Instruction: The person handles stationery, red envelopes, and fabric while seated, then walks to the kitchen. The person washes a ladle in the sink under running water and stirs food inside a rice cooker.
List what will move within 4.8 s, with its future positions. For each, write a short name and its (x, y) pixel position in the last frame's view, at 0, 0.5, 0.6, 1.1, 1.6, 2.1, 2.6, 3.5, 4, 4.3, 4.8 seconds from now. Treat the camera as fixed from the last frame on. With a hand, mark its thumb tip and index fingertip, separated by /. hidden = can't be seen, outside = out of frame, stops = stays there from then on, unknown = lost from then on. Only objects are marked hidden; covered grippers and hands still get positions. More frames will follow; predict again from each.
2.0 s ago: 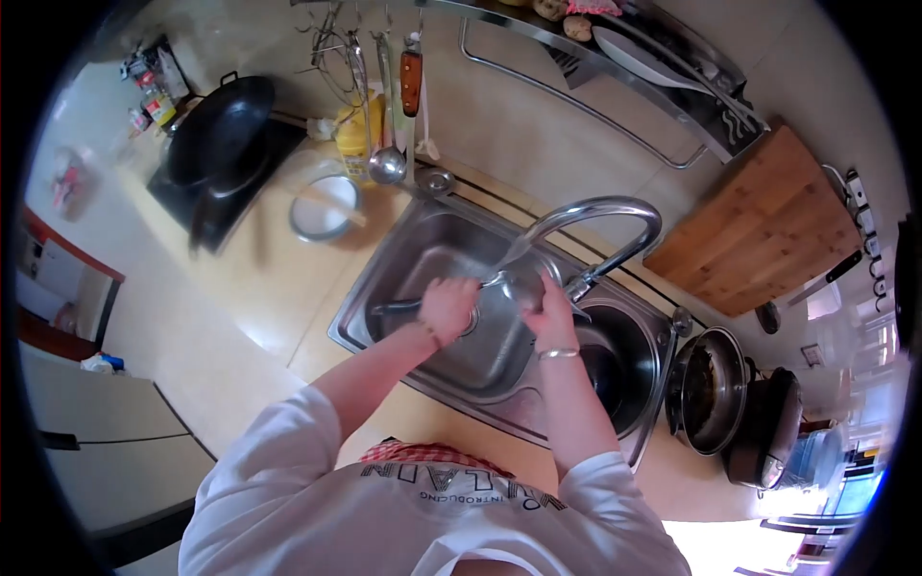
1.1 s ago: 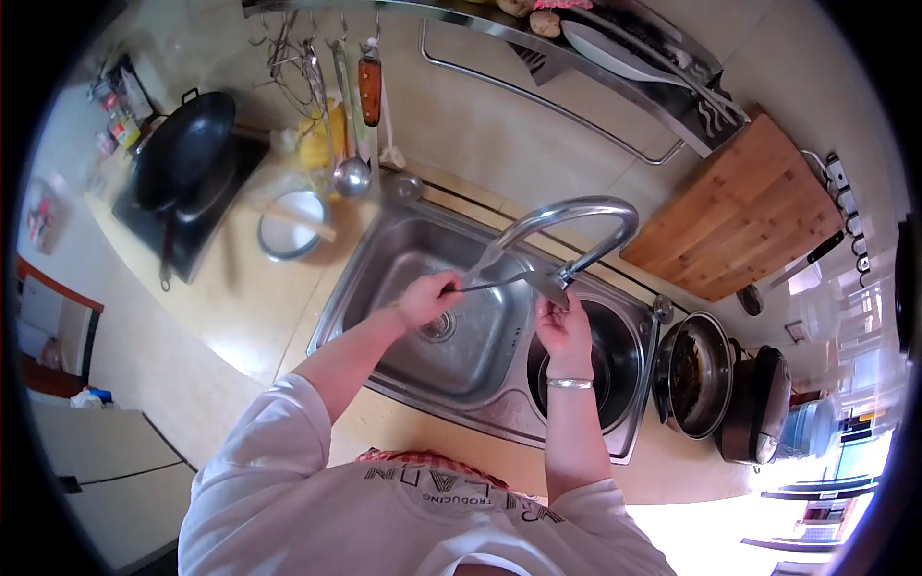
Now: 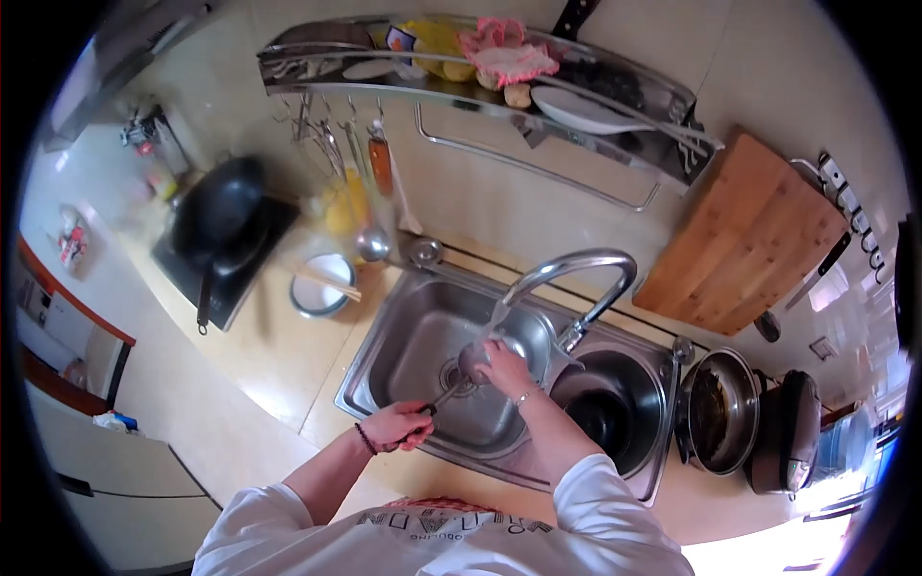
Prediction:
steel ladle with black handle: (452, 389) (426, 376) (421, 380) (405, 397) (523, 418) (587, 506) (689, 550) (778, 521) (779, 506) (777, 507) (791, 500)
brown hinged rice cooker lid: (802, 420) (802, 420) (802, 420) (802, 420) (802, 420) (802, 420) (802, 420) (798, 421) (817, 412) (835, 381) (835, 357)
left hand: (431, 420)/(430, 425) (401, 436)/(404, 405) (392, 438)/(393, 407) (376, 462)/(379, 434) (439, 487)/(443, 460) (562, 546)/(576, 540) (683, 568)/(696, 563) (799, 482)/(809, 465) (829, 454)/(841, 439) (861, 404)/(865, 391) (869, 368)/(867, 352)
right hand: (480, 361)/(489, 341) (539, 347)/(542, 350) (549, 343)/(552, 347) (413, 460)/(418, 464) (494, 472)/(489, 482) (588, 565)/(594, 559) outside (763, 540)/(759, 547) (770, 529)/(766, 536) (768, 529)/(765, 537) (782, 526)/(780, 527)

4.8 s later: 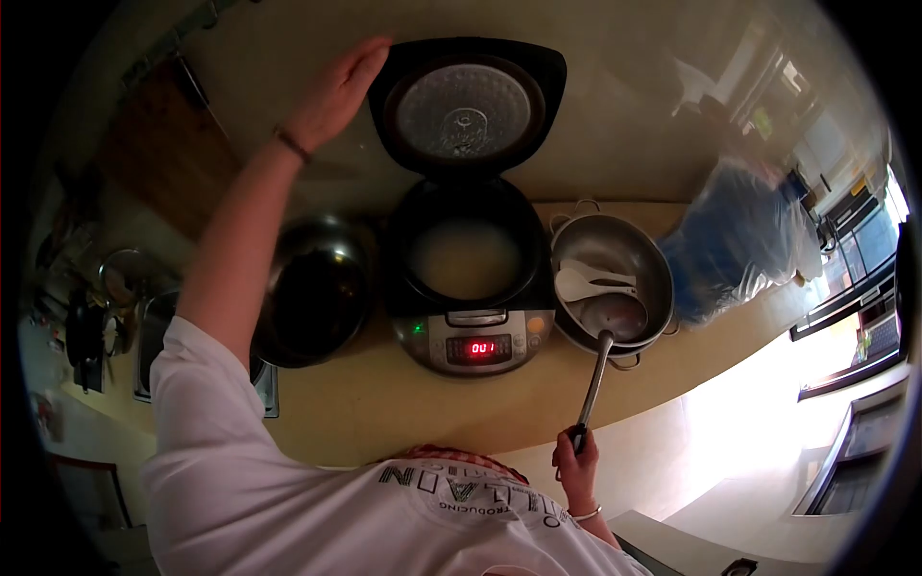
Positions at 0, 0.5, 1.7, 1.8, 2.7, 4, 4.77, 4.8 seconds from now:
steel ladle with black handle: (596, 374) (519, 276) (509, 267) (509, 267) (509, 267) (493, 272) (508, 278) (506, 278)
brown hinged rice cooker lid: (467, 108) (465, 102) (465, 102) (465, 102) (474, 194) (465, 103) stops
left hand: (381, 57)/(388, 44) (304, 267)/(312, 253) (311, 312)/(308, 295) (331, 169)/(328, 146) (389, 233)/(398, 205) (325, 391)/(322, 380) (329, 446)/(326, 437) (330, 446)/(327, 438)
right hand: (561, 435)/(564, 436) (570, 309)/(559, 282) (530, 116)/(528, 141) (529, 116)/(527, 142) (506, 114)/(514, 129) (526, 304)/(518, 285) (520, 265)/(522, 269) (520, 264)/(521, 268)

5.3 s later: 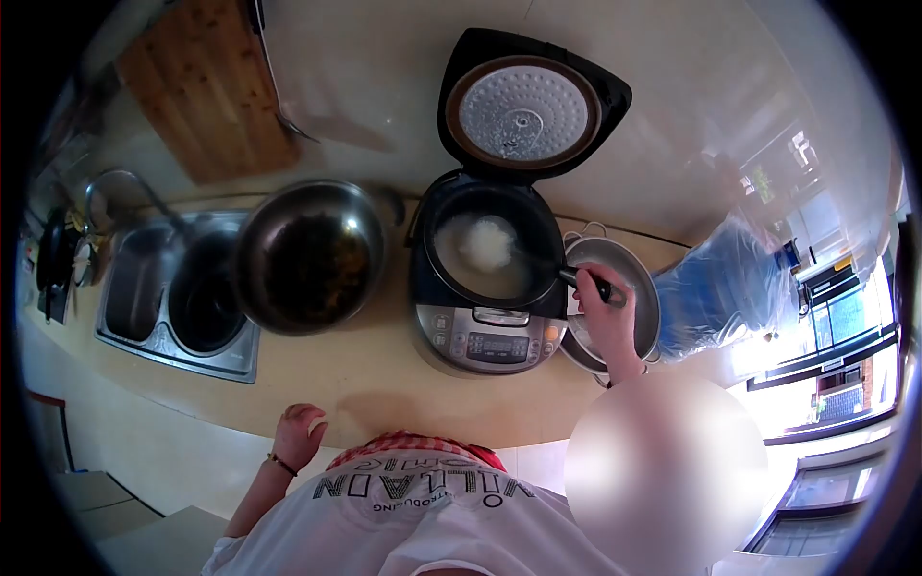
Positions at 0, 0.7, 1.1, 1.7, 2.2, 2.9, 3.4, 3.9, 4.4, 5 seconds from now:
steel ladle with black handle: (540, 264) (514, 285) (518, 250) (524, 289) (516, 261) (547, 262) (526, 265) (522, 284) (522, 278) (523, 247)
right hand: (581, 275)/(578, 272) (546, 291)/(548, 281) (550, 295)/(545, 275) (575, 273)/(569, 277) (546, 278)/(548, 269) (607, 276)/(597, 275) (545, 300)/(544, 281) (575, 272)/(568, 277) (552, 297)/(552, 284) (575, 273)/(570, 266)

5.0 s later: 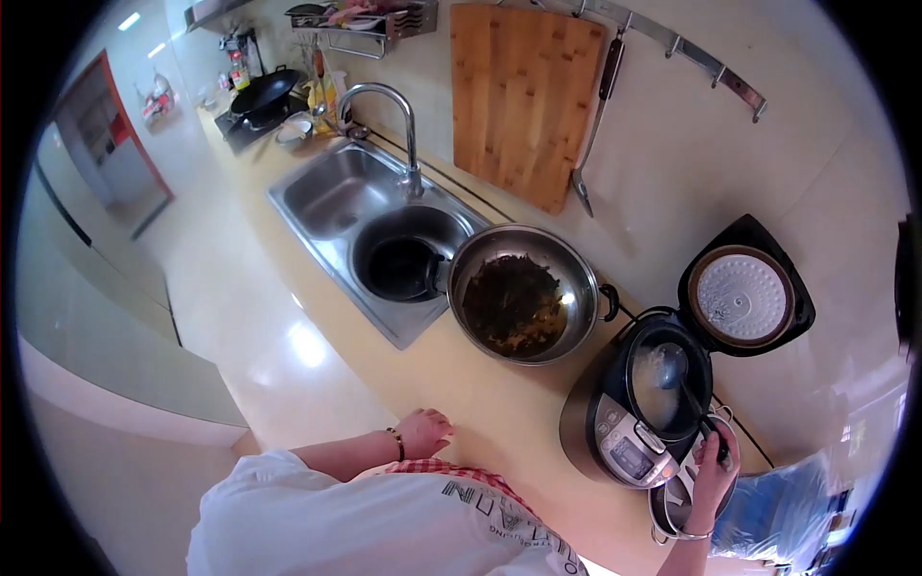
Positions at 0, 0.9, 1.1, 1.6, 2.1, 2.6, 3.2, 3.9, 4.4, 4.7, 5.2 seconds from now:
steel ladle with black handle: (690, 397) (684, 419) (695, 425) (679, 418) (679, 418) hidden hidden hidden hidden hidden hidden
left hand: (445, 446)/(449, 435) (448, 439)/(454, 430) (449, 440)/(454, 431) (396, 452)/(400, 441) (247, 373)/(249, 365) (249, 284)/(253, 277) (253, 241)/(258, 237) (183, 212)/(186, 210) (181, 176)/(184, 175) (169, 173)/(171, 171) (174, 146)/(177, 143)
right hand: (717, 435)/(715, 429) (722, 449)/(717, 445) (703, 465)/(713, 451) (748, 465)/(760, 458) (370, 284)/(377, 273) (330, 197)/(334, 195) (316, 199)/(319, 200) (206, 189)/(208, 193) (195, 166)/(196, 170) (186, 157)/(188, 161) (183, 143)/(185, 145)

